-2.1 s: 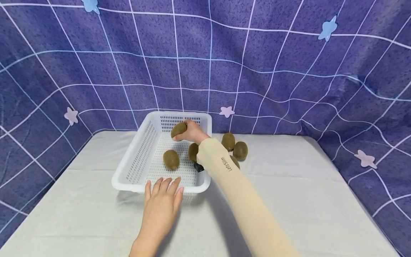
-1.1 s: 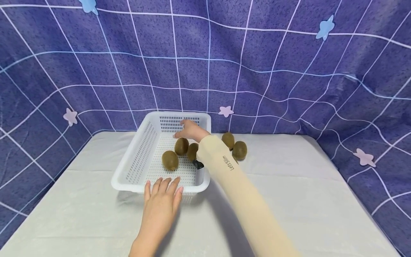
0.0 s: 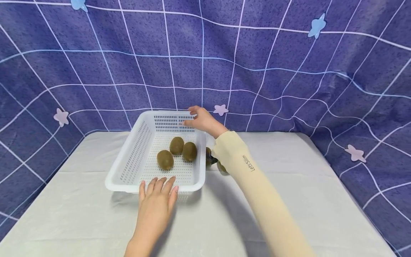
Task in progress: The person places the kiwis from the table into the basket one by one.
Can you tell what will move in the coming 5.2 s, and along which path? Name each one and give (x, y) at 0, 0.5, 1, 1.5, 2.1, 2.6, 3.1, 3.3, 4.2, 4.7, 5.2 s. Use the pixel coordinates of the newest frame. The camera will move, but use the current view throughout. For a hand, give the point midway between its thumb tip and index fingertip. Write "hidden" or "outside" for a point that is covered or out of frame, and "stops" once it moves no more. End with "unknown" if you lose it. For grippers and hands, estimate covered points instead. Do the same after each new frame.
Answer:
brown kiwi: (235, 148) (235, 148) (235, 148) (235, 148) (235, 148) (235, 148) (235, 148) (235, 148) (235, 144) (235, 139) (231, 136)
right hand: (181, 116) (201, 116) (215, 122) (227, 132) (232, 142) (231, 146) (231, 148) (231, 148) (231, 143) (230, 139) (228, 135)

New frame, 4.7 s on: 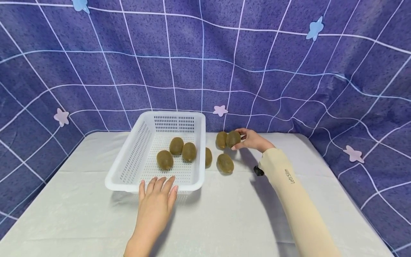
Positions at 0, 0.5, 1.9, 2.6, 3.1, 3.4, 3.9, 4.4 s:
brown kiwi: (234, 139) (231, 136) (212, 121) (190, 126) (175, 136) (172, 142) (174, 148) (177, 157)
right hand: (229, 140) (227, 135) (208, 120) (186, 126) (172, 136) (169, 143) (170, 149) (173, 151)

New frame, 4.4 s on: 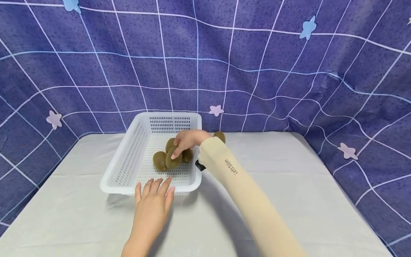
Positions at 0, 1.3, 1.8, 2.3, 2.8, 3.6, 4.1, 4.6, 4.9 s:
brown kiwi: (173, 158) (181, 169) stops
right hand: (169, 151) (179, 133) (193, 132) (204, 134) (213, 142) (217, 158) (217, 162) stops

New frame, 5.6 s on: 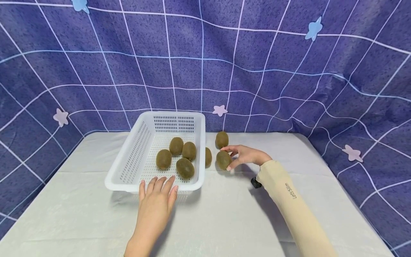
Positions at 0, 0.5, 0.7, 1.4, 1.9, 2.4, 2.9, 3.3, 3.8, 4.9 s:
brown kiwi: (223, 161) (222, 154) (222, 151) (217, 142) (207, 136) (192, 130) (182, 125) (173, 123) (164, 130) (155, 135)
right hand: (220, 160) (218, 154) (217, 151) (211, 142) (201, 135) (187, 130) (177, 124) (168, 122) (159, 129) (156, 130)

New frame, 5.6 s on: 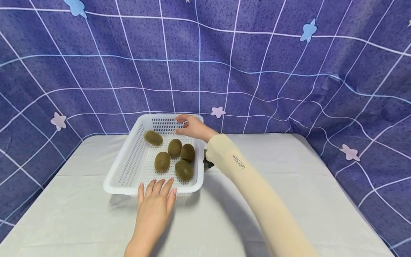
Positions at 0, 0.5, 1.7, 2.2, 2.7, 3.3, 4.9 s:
brown kiwi: (206, 161) (206, 161) (207, 157) (206, 156) (206, 153) (210, 148) (192, 122)
right hand: (171, 125) (197, 127) (199, 155) (199, 157) (199, 154) (205, 149) (188, 121)

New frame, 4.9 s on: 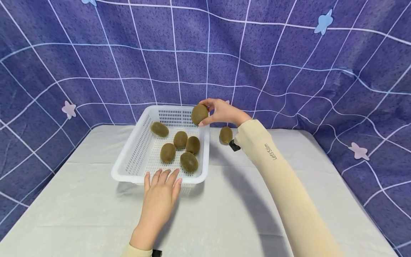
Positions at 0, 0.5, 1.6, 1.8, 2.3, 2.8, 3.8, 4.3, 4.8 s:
brown kiwi: (200, 115) (185, 112) (160, 126) (157, 131) (153, 139) (152, 152) stops
right hand: (195, 114) (180, 112) (154, 124) (151, 130) (148, 138) (150, 135) (186, 114) (212, 118) (221, 126)

